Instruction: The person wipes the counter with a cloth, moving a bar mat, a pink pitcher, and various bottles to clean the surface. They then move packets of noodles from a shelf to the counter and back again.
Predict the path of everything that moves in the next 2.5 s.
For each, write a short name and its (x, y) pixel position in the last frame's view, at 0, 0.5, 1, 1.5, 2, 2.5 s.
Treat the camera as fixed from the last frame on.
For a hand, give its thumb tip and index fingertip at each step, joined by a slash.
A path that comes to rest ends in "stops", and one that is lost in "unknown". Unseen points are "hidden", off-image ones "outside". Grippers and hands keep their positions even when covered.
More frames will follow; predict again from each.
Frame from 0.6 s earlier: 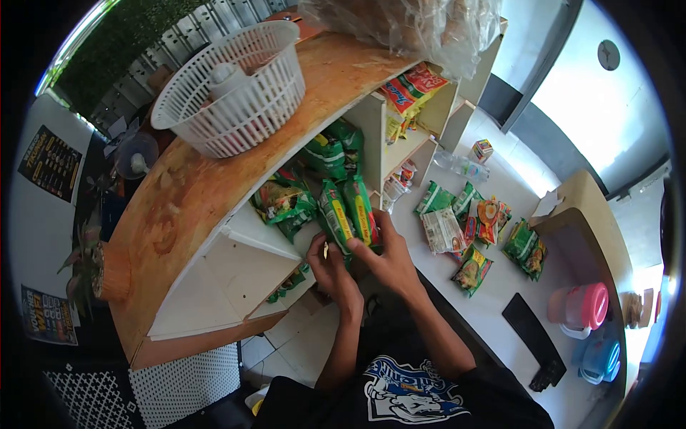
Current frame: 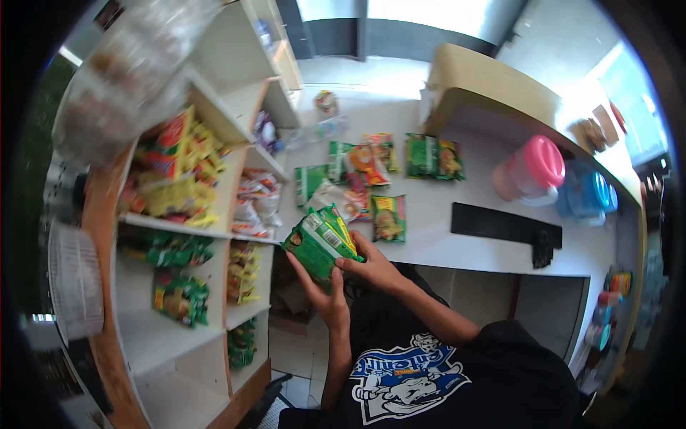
stack of green noodle packets: (319, 242) (475, 201) (476, 171) (470, 166) (471, 174) (471, 174)
left hand: (337, 267)/(292, 252) (475, 216)/(461, 190) (467, 209)/(463, 205) (368, 262)/(366, 258) (307, 303)/(304, 297) (188, 307)/(159, 306)
right hand: (335, 262)/(337, 237) (479, 204)/(477, 203) (482, 170)/(487, 166) (478, 170)/(483, 163) (423, 207)/(417, 199) (214, 287)/(208, 274)

